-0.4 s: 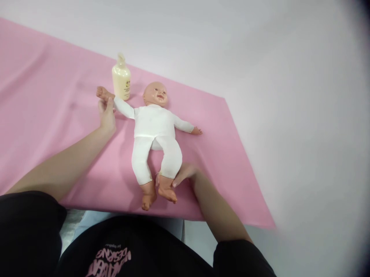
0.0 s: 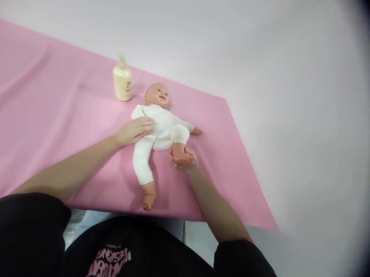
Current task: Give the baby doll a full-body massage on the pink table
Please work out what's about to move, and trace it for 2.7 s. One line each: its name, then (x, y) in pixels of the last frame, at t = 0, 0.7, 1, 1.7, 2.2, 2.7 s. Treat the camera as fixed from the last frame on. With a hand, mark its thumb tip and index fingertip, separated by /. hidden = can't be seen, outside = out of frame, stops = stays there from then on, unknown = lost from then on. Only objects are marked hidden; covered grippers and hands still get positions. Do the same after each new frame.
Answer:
baby doll with white cloth body: (157, 134) (154, 134) (153, 133) (153, 132) (151, 128) hidden
left hand: (148, 134)/(154, 128) (109, 99)/(101, 91) (101, 104)/(99, 96) (131, 136)/(128, 123) (138, 189)/(140, 159) unknown
right hand: (182, 148)/(171, 153) (176, 186)/(162, 181) (171, 180)/(164, 179) (164, 179)/(165, 184) (180, 131)/(175, 128) (188, 121)/(184, 118)

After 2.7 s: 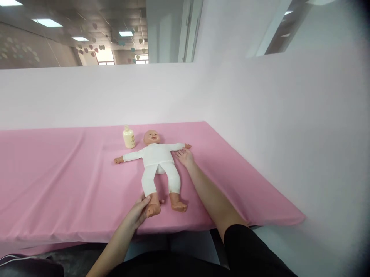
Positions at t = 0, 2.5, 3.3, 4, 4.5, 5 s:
right hand: (182, 148)/(180, 146) (183, 145)/(186, 141) (165, 157)/(163, 153) (185, 146)/(189, 143) (167, 159)/(163, 154) (182, 148)/(186, 144)

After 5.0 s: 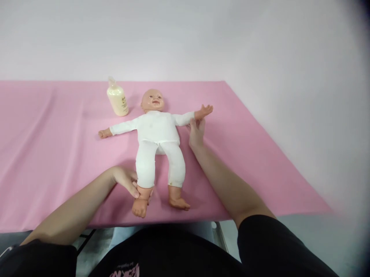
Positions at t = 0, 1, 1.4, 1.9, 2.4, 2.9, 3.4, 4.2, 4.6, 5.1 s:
left hand: (135, 201)/(148, 194) (144, 140)/(152, 151) (141, 172)/(154, 175) (134, 177)/(144, 182) (140, 139)/(146, 153) (134, 198)/(148, 195) (132, 182)/(144, 185) unknown
right hand: (191, 118)/(196, 112) (168, 134)/(165, 128) (187, 121)/(192, 112) (195, 117)/(198, 112) (169, 134)/(167, 126) (197, 117)/(197, 114) (196, 117)/(198, 115) (183, 123)/(190, 113) (198, 118)/(207, 111) (173, 132)/(172, 123)

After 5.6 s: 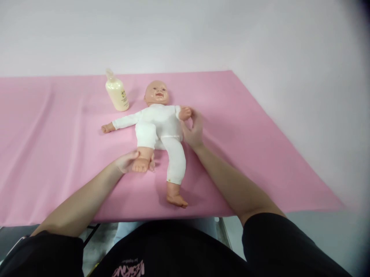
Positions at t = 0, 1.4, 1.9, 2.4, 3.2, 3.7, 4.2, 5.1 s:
left hand: (138, 154)/(149, 162) (140, 132)/(147, 144) (126, 192)/(144, 189) (122, 181)/(139, 185) (141, 136)/(151, 146) (133, 203)/(153, 202) unknown
right hand: (182, 121)/(187, 107) (169, 129)/(165, 123) (202, 109)/(211, 97) (200, 111)/(209, 103) (171, 128)/(165, 122) (202, 110)/(211, 102) (197, 111)/(204, 104) (185, 117)/(191, 106)

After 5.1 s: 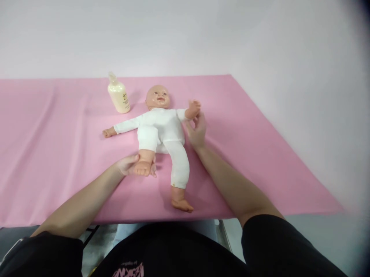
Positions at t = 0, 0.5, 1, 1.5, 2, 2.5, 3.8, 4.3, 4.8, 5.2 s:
left hand: (137, 155)/(152, 164) (140, 201)/(151, 199) unknown
right hand: (185, 120)/(191, 109) (204, 114)/(205, 112) (194, 115)/(199, 107) (170, 130)/(167, 125) (195, 115)/(200, 106) (201, 113)/(204, 109) (192, 117)/(199, 107) (203, 114)/(204, 108) (180, 124)/(185, 112) (172, 130)/(168, 124)

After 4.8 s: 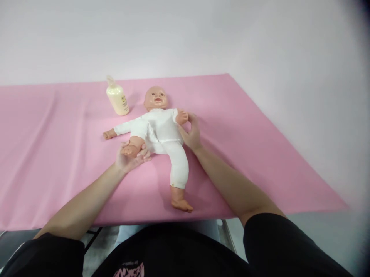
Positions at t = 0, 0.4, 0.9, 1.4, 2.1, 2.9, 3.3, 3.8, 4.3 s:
left hand: (130, 136)/(138, 147) (135, 137)/(144, 146) (131, 194)/(146, 192) (127, 159)/(141, 168) (139, 138)/(149, 147) unknown
right hand: (178, 124)/(183, 113) (171, 131)/(167, 125) (199, 114)/(202, 107) (193, 115)/(201, 109) (173, 132)/(166, 126) (199, 115)/(203, 109) (173, 131)/(169, 124) (183, 121)/(189, 109) (197, 115)/(203, 107)

